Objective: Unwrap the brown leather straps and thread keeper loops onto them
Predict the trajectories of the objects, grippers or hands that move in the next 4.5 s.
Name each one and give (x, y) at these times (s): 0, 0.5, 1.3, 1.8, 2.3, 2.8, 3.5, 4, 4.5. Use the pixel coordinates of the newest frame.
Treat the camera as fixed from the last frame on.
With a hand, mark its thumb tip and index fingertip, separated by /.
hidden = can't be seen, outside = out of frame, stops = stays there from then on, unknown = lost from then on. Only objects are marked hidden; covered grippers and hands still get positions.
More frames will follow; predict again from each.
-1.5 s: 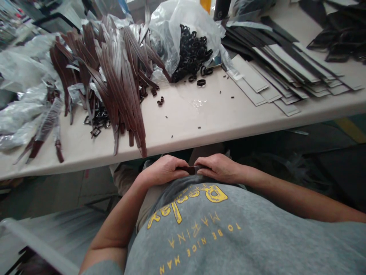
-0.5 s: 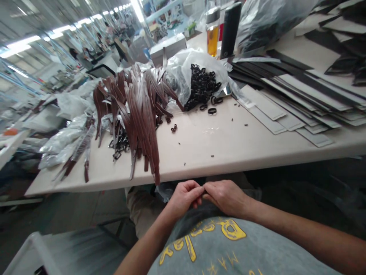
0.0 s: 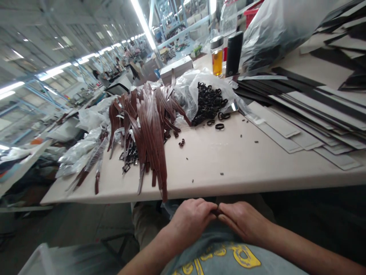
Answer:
brown leather strap in plastic sleeve: (218, 209) (214, 206) (205, 190) (199, 178) (187, 198) (181, 205) (179, 205) (174, 204) (173, 201)
small brown keeper loop: hidden hidden (173, 132) (178, 174) (183, 200) (171, 203) (175, 205) (186, 208) (166, 198)
left hand: (214, 216)/(217, 209) (204, 189)/(206, 188) (176, 136)/(176, 132) (176, 175)/(175, 170) (180, 200)/(183, 193) (170, 204)/(169, 198) (177, 209)/(176, 201) (186, 212)/(186, 203) (163, 202)/(166, 191)

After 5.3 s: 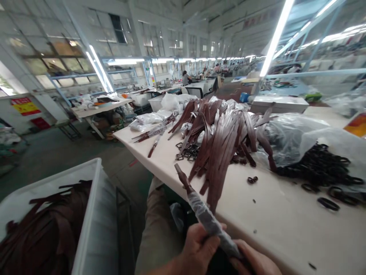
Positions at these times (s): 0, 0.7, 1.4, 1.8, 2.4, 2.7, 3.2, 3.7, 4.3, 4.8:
brown leather strap: hidden hidden (207, 157) (246, 207) outside outside (275, 272) (273, 261) (279, 259) outside
left hand: (216, 240)/(220, 226) (198, 138)/(193, 139) (214, 142)/(213, 148) (263, 264)/(255, 262) (223, 211)/(223, 214) (222, 204)/(228, 219) (262, 250)/(255, 259) (265, 245)/(259, 256) (276, 248)/(267, 258) outside

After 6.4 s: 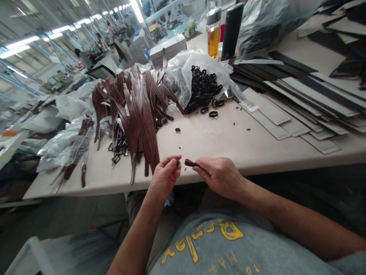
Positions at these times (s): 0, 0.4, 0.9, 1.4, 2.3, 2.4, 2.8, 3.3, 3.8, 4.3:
brown leather strap: (192, 163) (186, 171) (188, 175) (191, 178) (182, 183) (180, 184) (183, 185) (174, 165) (253, 156) (205, 211)
small brown keeper loop: (177, 163) (179, 170) (180, 174) (187, 178) (185, 183) (189, 185) (180, 183) (190, 173) hidden hidden
left hand: (177, 159)/(179, 157) (184, 175)/(183, 164) (183, 179)/(183, 170) (185, 178)/(188, 172) (188, 187)/(189, 179) (192, 190)/(191, 180) (182, 187)/(184, 178) (195, 197)/(191, 172) (200, 194)/(204, 189) (203, 212)/(200, 216)
right hand: (194, 167)/(199, 173) (188, 175)/(192, 177) (194, 178)/(198, 181) (190, 183)/(192, 184) (191, 192)/(196, 192) (189, 192)/(192, 193) (195, 195)/(200, 195) (185, 183)/(188, 189) (276, 137)/(270, 145) (280, 202)/(268, 182)

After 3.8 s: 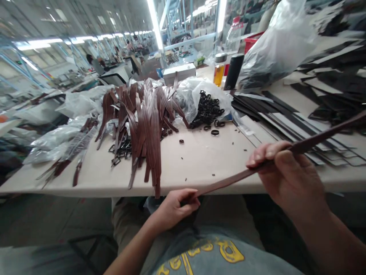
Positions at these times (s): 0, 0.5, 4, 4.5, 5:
brown leather strap: (252, 171) (202, 224) hidden (196, 191) (191, 193)
clear plastic sleeve: hidden hidden (114, 144) (133, 159) (120, 160)
left hand: (200, 205)/(203, 200) (200, 224)/(196, 229) (108, 143)/(111, 147) (144, 175)/(149, 182) (132, 181)/(128, 187)
right hand: (271, 155)/(266, 161) (273, 217)/(262, 199) unknown

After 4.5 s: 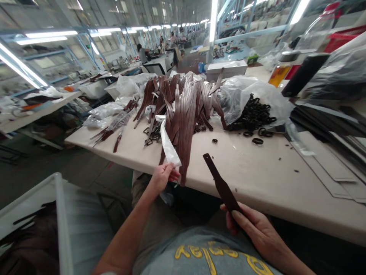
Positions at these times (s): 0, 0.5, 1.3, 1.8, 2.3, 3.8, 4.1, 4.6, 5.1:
brown leather strap: (226, 193) (220, 194) (215, 194) (220, 195) (226, 192) (215, 193) (215, 195) (203, 177) (209, 173)
clear plastic sleeve: (168, 144) (156, 142) (156, 142) (149, 138) (145, 147) (172, 145) (173, 147) (181, 145) (194, 148)
left hand: (175, 161)/(176, 169) (163, 163)/(157, 168) (149, 158)/(148, 159) (132, 161)/(135, 156) (133, 172)/(130, 178) (180, 153)/(184, 158) (183, 153)/(186, 158) (197, 164)/(197, 165) (218, 179)/(220, 178)
right hand: (231, 209)/(219, 210) (225, 207)/(215, 210) (221, 210)/(212, 213) (226, 211)/(215, 211) (236, 207)/(227, 211) (224, 205)/(218, 204) (226, 209)/(220, 208) (208, 187)/(206, 194) (219, 193)/(218, 204)

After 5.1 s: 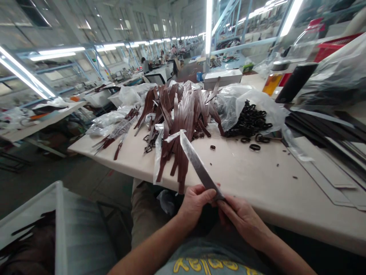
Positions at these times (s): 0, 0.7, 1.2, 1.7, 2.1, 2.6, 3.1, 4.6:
brown leather strap: (207, 180) (196, 177) (202, 182) (203, 189) (193, 183) (209, 196) (240, 215) (249, 211)
clear plastic sleeve: (192, 155) (188, 169) (199, 177) (208, 193) (218, 206) (229, 217) hidden hidden
left hand: (215, 187)/(219, 185) (213, 183)/(216, 181) (212, 191)/(214, 184) (197, 181)/(197, 168) (206, 196)/(204, 182) (192, 171)/(197, 177) (239, 202)/(240, 204) (256, 216)/(249, 214)
right hand: (216, 201)/(216, 212) (221, 210)/(223, 224) (221, 210)/(221, 220) (223, 217)/(225, 228) (226, 217)/(229, 230) (241, 231)/(246, 246) (255, 228)/(248, 231) (252, 216)/(253, 226)

